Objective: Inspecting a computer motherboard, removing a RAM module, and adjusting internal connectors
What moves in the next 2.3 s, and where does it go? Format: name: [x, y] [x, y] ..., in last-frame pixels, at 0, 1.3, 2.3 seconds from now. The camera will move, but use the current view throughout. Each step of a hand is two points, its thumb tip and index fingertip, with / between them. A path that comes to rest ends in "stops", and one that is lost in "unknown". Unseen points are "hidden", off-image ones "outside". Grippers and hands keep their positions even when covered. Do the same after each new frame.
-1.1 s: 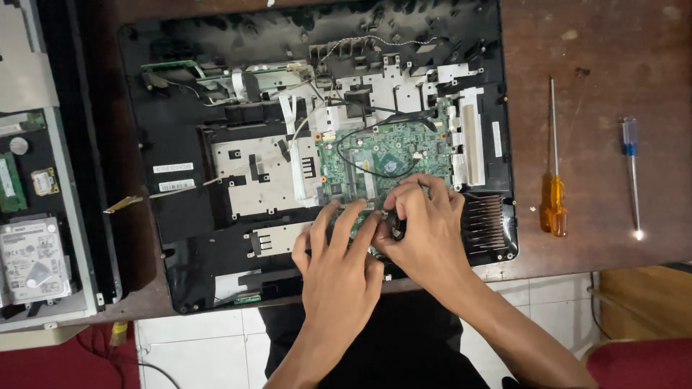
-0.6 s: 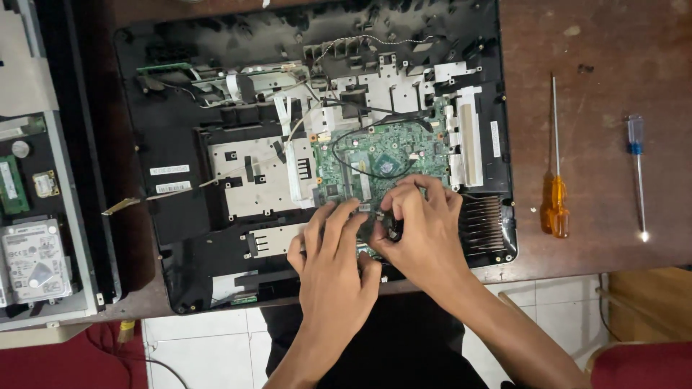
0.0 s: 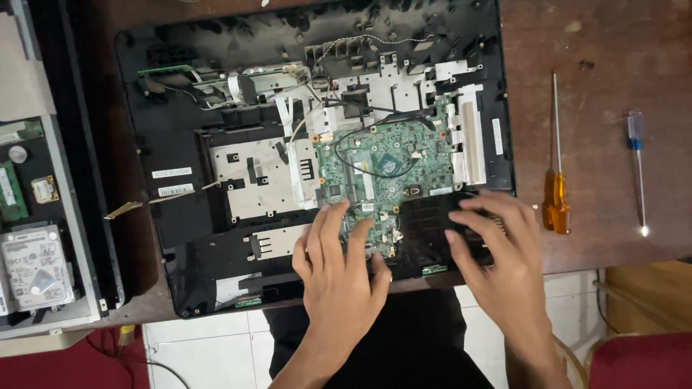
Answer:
left hand: [374, 257]/[370, 225] [392, 250]/[373, 208] [396, 248]/[371, 208]
right hand: [453, 228]/[452, 217] [431, 268]/[444, 256] [435, 271]/[445, 249]

